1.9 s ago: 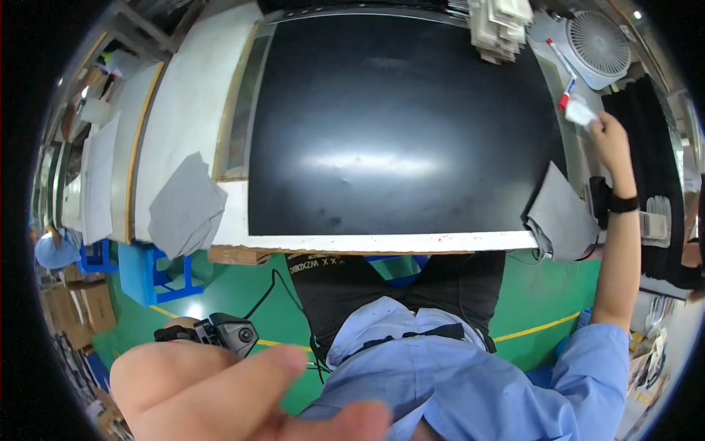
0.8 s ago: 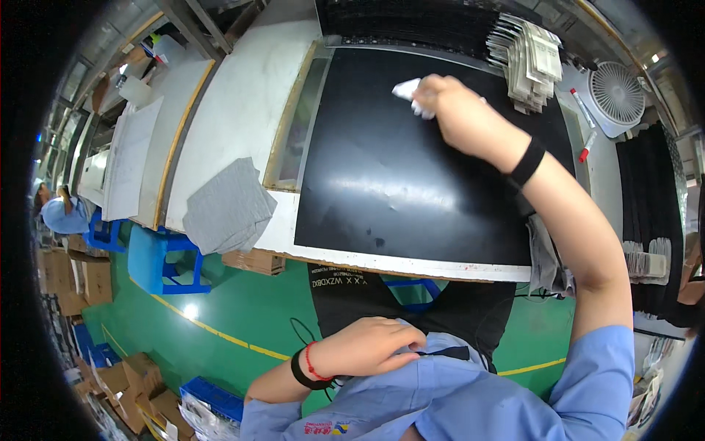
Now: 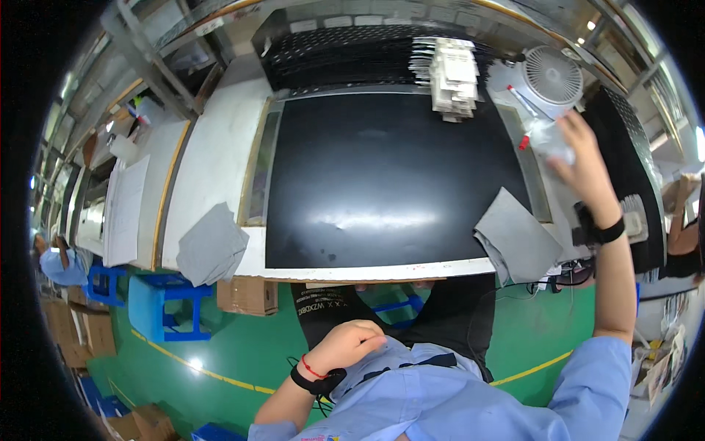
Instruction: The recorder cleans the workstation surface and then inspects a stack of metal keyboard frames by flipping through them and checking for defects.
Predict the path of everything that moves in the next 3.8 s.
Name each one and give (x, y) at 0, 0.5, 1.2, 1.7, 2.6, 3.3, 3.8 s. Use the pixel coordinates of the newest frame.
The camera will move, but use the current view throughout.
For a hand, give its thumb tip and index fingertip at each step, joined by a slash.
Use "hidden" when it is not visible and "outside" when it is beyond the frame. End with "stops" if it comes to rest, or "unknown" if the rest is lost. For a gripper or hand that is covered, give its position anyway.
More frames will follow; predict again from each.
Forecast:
white wiping cloth: (548, 140) (540, 159) stops
stack of black keyboard sheets with ribbon tails: (369, 55) (369, 55) (369, 55) (369, 55) (361, 63) (367, 63) (382, 114)
left hand: (379, 345)/(381, 336) (348, 345)/(343, 323) (355, 77)/(352, 30) (353, 71)/(360, 28) (350, 58)/(362, 28) (348, 48)/(358, 17) (359, 117)/(362, 74)
right hand: (559, 156)/(556, 120) (516, 224)/(527, 192) (489, 248)/(494, 238) (473, 312)/(475, 309) (455, 304)/(458, 293) (453, 297)/(459, 285) (488, 331)/(483, 300)

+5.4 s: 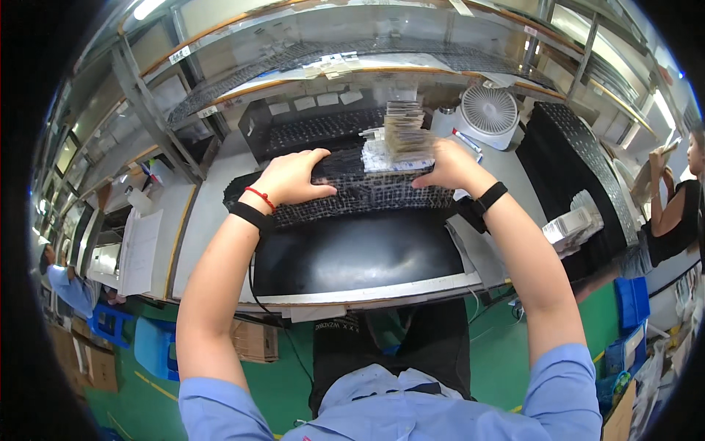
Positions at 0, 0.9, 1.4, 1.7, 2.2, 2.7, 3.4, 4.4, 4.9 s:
stack of black keyboard sheets with ribbon tails: (347, 182) (338, 187) (340, 186) (343, 185) (340, 188) (337, 184) stops
left hand: (331, 190)/(326, 153) (332, 193)/(328, 158) (330, 194)/(323, 161) (329, 193)/(323, 159) (324, 242)/(326, 219) (349, 276)/(350, 251) (343, 269)/(339, 235) (384, 365)/(399, 356) (305, 254)/(285, 223)
right hand: (418, 182)/(418, 146) (423, 169)/(439, 132) (423, 173)/(430, 141) (420, 176)/(426, 146) (418, 177)/(425, 151) stops

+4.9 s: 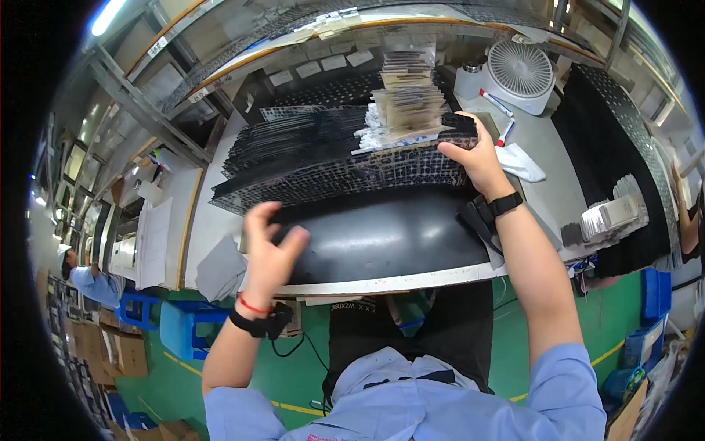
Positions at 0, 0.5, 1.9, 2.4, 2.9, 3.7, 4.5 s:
stack of black keyboard sheets with ribbon tails: (342, 157) (344, 155) (344, 155) (348, 163) (341, 175) (341, 178) (346, 173)
left hand: (308, 242)/(283, 208) (237, 169)/(236, 136) (245, 161)/(253, 140) (226, 170)/(239, 164) (210, 180)/(235, 163) (242, 241)/(216, 185) (241, 211)/(224, 173)
right hand: (439, 146)/(449, 118) (442, 156)/(450, 122) (450, 161)/(458, 115) (447, 162)/(464, 101) (442, 159)/(464, 100) (441, 147)/(461, 107) (449, 158)/(466, 98)

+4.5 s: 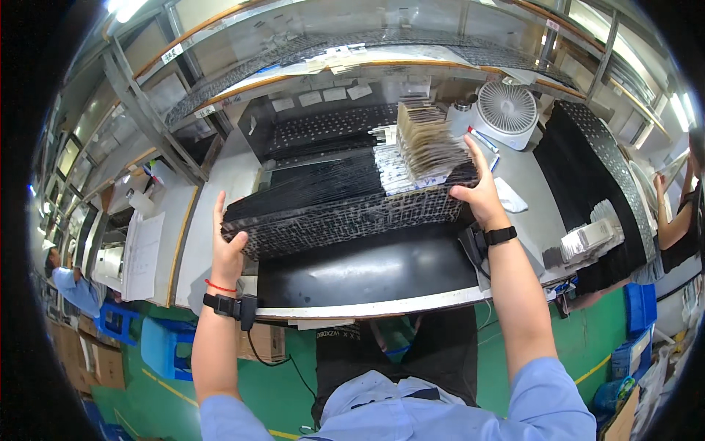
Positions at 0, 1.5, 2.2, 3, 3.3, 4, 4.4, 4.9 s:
left hand: (246, 232)/(228, 193) (238, 203)/(246, 197) (239, 204)/(240, 180) (358, 216)/(347, 159) (394, 202)/(372, 144) stops
right hand: (444, 193)/(461, 137) (439, 206)/(426, 143) (432, 205)/(424, 152) (431, 208)/(427, 142) (427, 208)/(431, 137) (429, 215)/(448, 151) (425, 207)/(445, 158) (420, 211)/(437, 168)

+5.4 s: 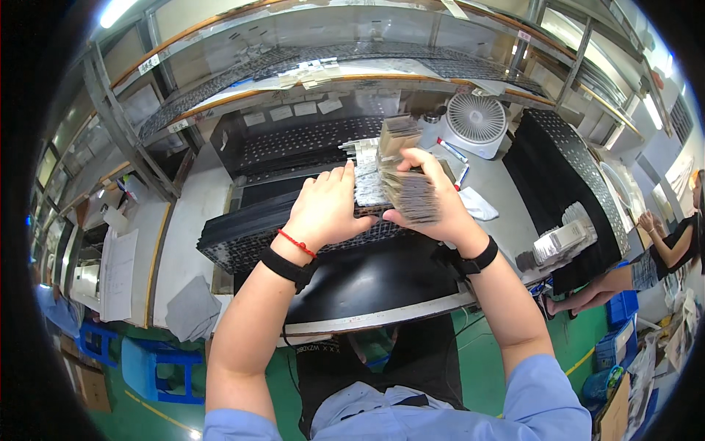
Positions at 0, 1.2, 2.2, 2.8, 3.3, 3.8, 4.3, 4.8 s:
right hand: (389, 217)/(401, 169) (389, 209)/(398, 167) (391, 213)/(408, 177) (389, 213)/(400, 169) (395, 218)/(399, 174) (387, 205)/(410, 152) (387, 203)/(409, 146) (394, 201)/(405, 166)

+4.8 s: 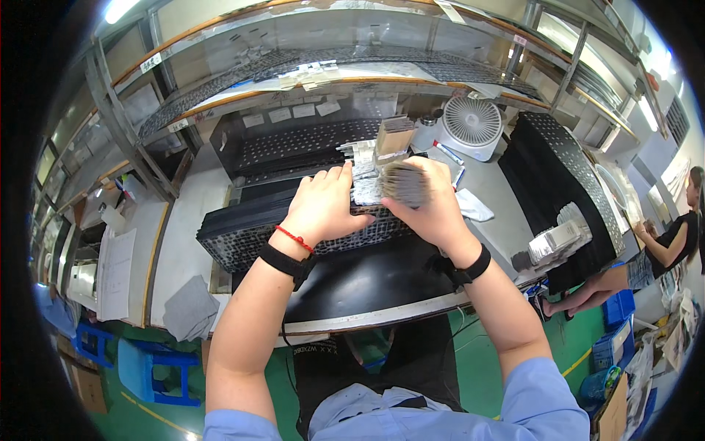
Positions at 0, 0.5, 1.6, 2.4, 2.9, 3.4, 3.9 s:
stack of black keyboard sheets with ribbon tails: (322, 217) (321, 217) (325, 217) (327, 215) (335, 213) (328, 222) (325, 212)
left hand: (366, 218)/(345, 162) (367, 220)/(346, 163) (366, 220)/(346, 172) (364, 217)/(347, 178) (282, 241)/(275, 193) (228, 245)/(220, 213) (236, 243)/(234, 222)
right hand: (392, 202)/(403, 167) (389, 203)/(429, 129) (386, 210)/(419, 125) (404, 211)/(404, 164) (404, 214)/(409, 177) (420, 210)/(421, 158) (417, 215)/(422, 174)

